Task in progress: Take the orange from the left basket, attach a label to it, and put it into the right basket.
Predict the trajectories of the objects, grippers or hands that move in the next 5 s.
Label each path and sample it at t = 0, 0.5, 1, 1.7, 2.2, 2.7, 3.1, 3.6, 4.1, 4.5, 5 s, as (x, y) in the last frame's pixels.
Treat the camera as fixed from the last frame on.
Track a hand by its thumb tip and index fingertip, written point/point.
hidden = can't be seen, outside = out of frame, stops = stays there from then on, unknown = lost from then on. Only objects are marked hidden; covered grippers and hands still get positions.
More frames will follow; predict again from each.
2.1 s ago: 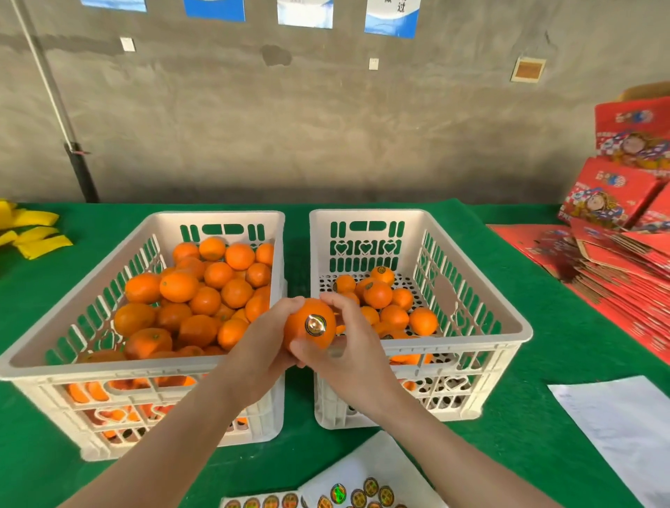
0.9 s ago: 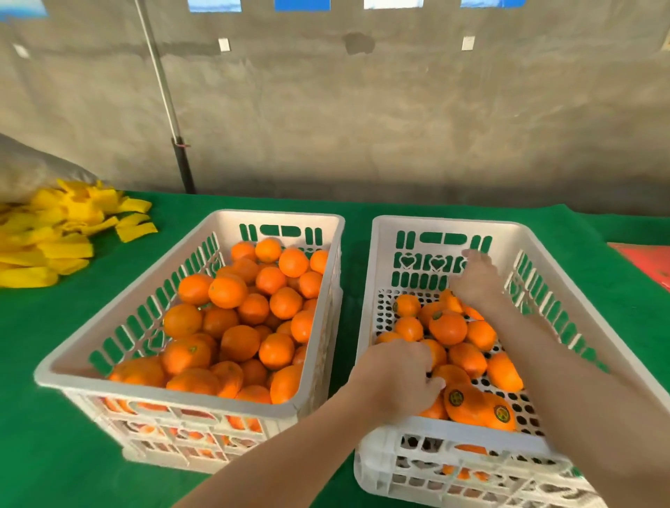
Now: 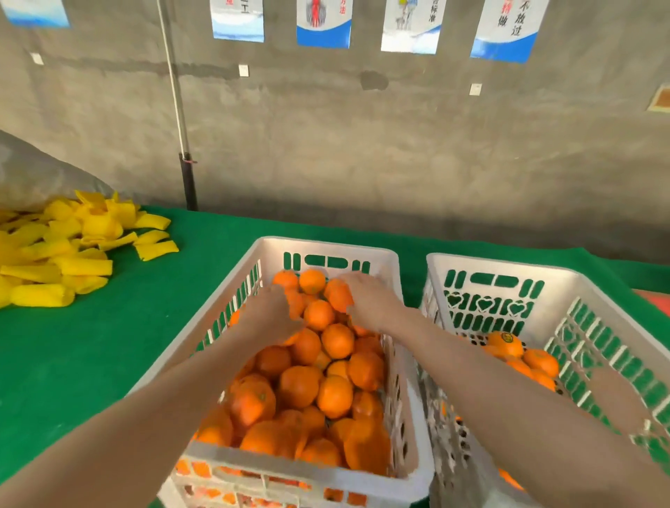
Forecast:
orange: hidden hidden hidden hidden hidden hidden hidden hidden hidden (336, 311) (346, 329)
orange: (340, 294) (344, 297) (338, 291) (354, 380) (369, 407) (369, 407) (369, 407) (369, 407) hidden hidden hidden
orange: (286, 326) (287, 325) (293, 332) (315, 377) (331, 413) (331, 413) hidden hidden hidden hidden hidden
orange: (318, 314) (318, 314) (318, 314) (318, 314) (316, 315) (295, 400) (295, 400) (295, 400) hidden hidden hidden
orange: (312, 281) (312, 281) (312, 281) (312, 281) (312, 281) (312, 281) (312, 281) (313, 284) (345, 333) (348, 346) (373, 389)
orange: (286, 281) (286, 281) (286, 281) (286, 281) (286, 281) (286, 281) (293, 282) (292, 286) (304, 318) (307, 335) (314, 380)
left hand: (301, 317)/(284, 290) (299, 346)/(281, 307) (300, 358)/(300, 314) unknown
right hand: (344, 300)/(337, 277) (335, 311)/(342, 276) (326, 306)/(330, 276) (327, 309)/(341, 312) (310, 321)/(302, 300) (324, 287)/(328, 281) (317, 293)/(314, 265) (318, 295)/(313, 266) (320, 322)/(331, 308) (322, 329)/(338, 320) (340, 358)/(345, 348)

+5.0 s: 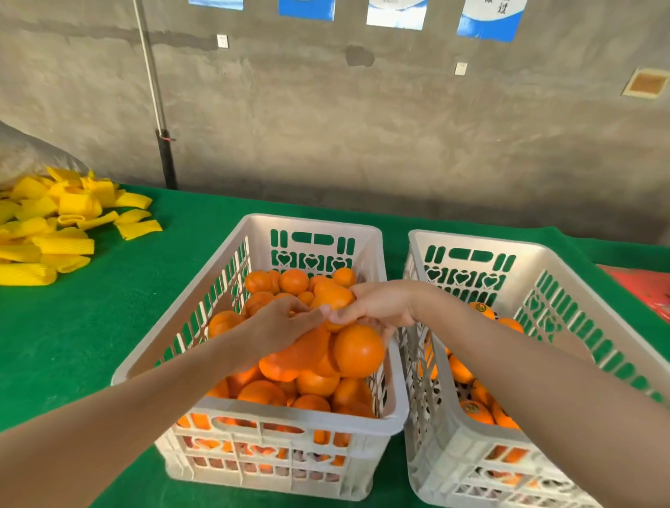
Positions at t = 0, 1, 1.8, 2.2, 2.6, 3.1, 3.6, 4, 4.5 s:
orange: (333, 297) (474, 445) outside outside outside outside outside outside outside
left hand: (328, 305)/(318, 321) (501, 461)/(492, 416) outside outside outside outside/(436, 507) outside outside outside
right hand: (327, 323)/(331, 316) (469, 462)/(469, 395) outside/(515, 506) outside outside outside outside outside outside

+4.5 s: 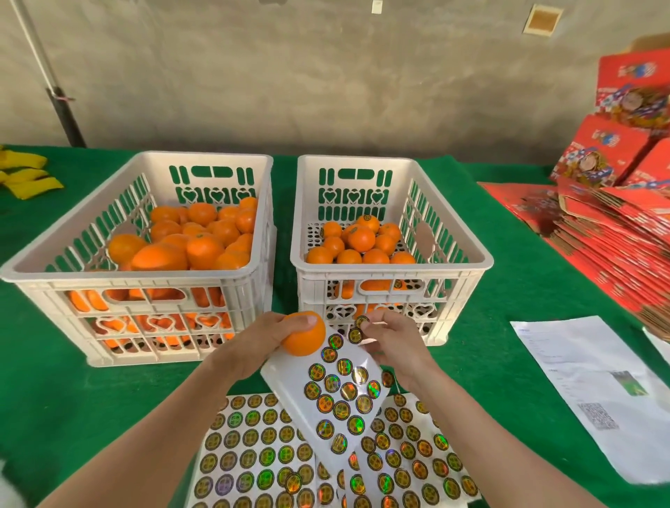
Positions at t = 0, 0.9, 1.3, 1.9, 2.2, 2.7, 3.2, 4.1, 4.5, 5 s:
orange: (303, 333) (326, 324) (318, 312) (319, 319) (312, 311) (407, 263) (401, 259) stops
orange: (204, 250) (204, 250) (204, 250) (204, 250) (204, 250) (204, 250) (204, 250) (207, 251) (211, 210) (320, 264)
white sheet of round stickers: (330, 393) (311, 435) stops
round holographic sticker: (359, 326) (357, 318) (345, 311) (329, 321) (323, 308) hidden hidden hidden hidden hidden
round holographic sticker: hidden hidden hidden hidden hidden hidden hidden (282, 217) (301, 201) (354, 197)
left hand: (321, 322)/(322, 330) (344, 307)/(342, 310) (311, 283)/(341, 283) (329, 287)/(348, 314) (318, 263)/(343, 284) (299, 237)/(304, 225) (303, 237)/(306, 230) (207, 259)/(212, 234) (227, 218)/(210, 185) (314, 245)/(327, 244)
right hand: (361, 324)/(359, 323) (358, 316)/(350, 319) (346, 309)/(338, 298) (325, 315)/(330, 281) (296, 334)/(302, 274) (394, 261)/(399, 250) (375, 243)/(376, 243) (288, 223)/(287, 223) (305, 226)/(303, 202) (313, 283)/(348, 203)

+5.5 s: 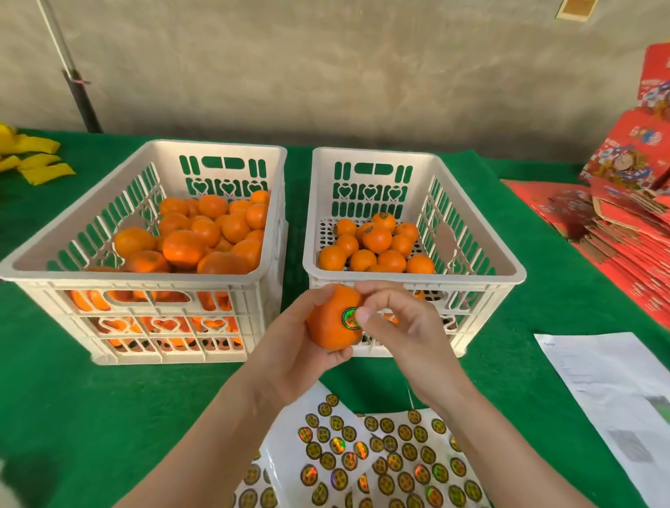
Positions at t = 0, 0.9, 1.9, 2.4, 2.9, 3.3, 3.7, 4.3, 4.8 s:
orange: (335, 317) (339, 292) (329, 232) stops
orange: (222, 265) (222, 265) (222, 265) (208, 239) (191, 207) (261, 319) (285, 349) (308, 371) (314, 374)
round holographic sticker: (352, 318) (357, 283) hidden hidden hidden hidden hidden hidden hidden
round holographic sticker: hidden hidden hidden hidden (332, 399) (332, 399) (332, 398) (334, 387) (349, 379)
left hand: (338, 292)/(349, 288) (321, 254)/(348, 264) (349, 241)/(349, 240) unknown
right hand: (352, 314)/(356, 324) (320, 318)/(337, 243) (325, 195)/(336, 179) (358, 249)/(356, 234) (354, 390)/(352, 374) (344, 404)/(345, 373) (326, 384)/(346, 403) (338, 393)/(333, 383) (354, 377)/(350, 380)

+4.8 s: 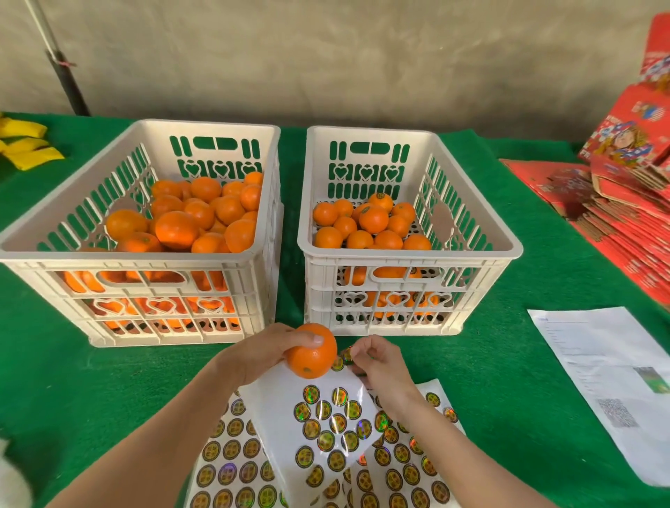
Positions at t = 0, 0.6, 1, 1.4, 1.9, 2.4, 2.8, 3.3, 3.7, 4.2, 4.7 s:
orange: (311, 351) (329, 341) (323, 328) (312, 316) (327, 302) (337, 298) (328, 295) (329, 292) (323, 268) (361, 178) (351, 190)
round holographic sticker: (347, 356) (354, 360) (354, 340) (357, 301) (363, 239) (348, 267) (343, 302) (336, 288) (329, 276) hidden hidden
left hand: (325, 345)/(317, 337) (339, 327)/(336, 324) (327, 309)/(331, 309) (307, 287)/(329, 310) (315, 268)/(337, 266) (362, 326)/(345, 264) (323, 260)/(343, 259) (324, 256)/(337, 258) (297, 211)/(339, 229) (234, 219)/(248, 207) (231, 212)/(243, 180)
right hand: (352, 354)/(348, 357) (357, 355)/(353, 358) (361, 340)/(356, 341) (327, 328)/(345, 268) (323, 307)/(359, 239) (352, 255)/(345, 269) (337, 290)/(342, 303) (328, 285)/(338, 288) (284, 313)/(320, 219) (347, 179)/(382, 168) (341, 175)/(359, 162)

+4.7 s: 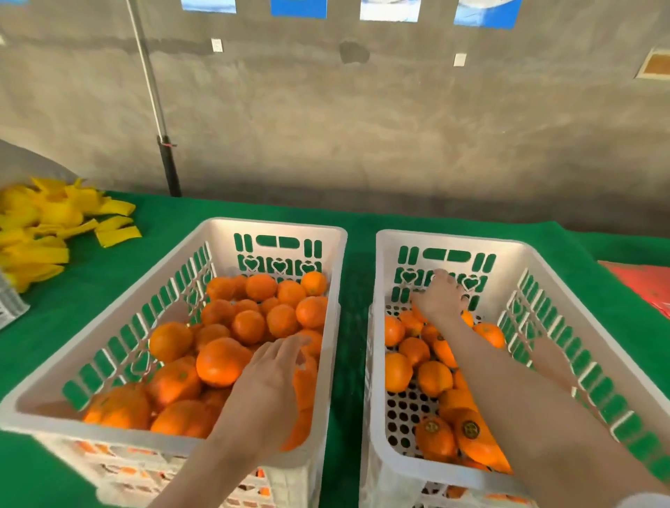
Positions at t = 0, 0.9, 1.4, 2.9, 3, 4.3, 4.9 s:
orange: hidden (273, 409) (299, 378) outside outside (427, 310) (397, 302)
round holographic sticker: hidden (333, 346) (394, 350) outside outside (434, 300) hidden
left hand: (285, 361)/(304, 321) (295, 363)/(283, 311) (308, 399)/(310, 351) outside/(413, 483) (392, 499)/(402, 469) (303, 363)/(309, 372) (312, 365)/(314, 366)
right hand: (415, 292)/(436, 276) (335, 343)/(331, 363) (394, 380)/(391, 367) outside outside (414, 328)/(427, 298) (391, 288)/(406, 275)

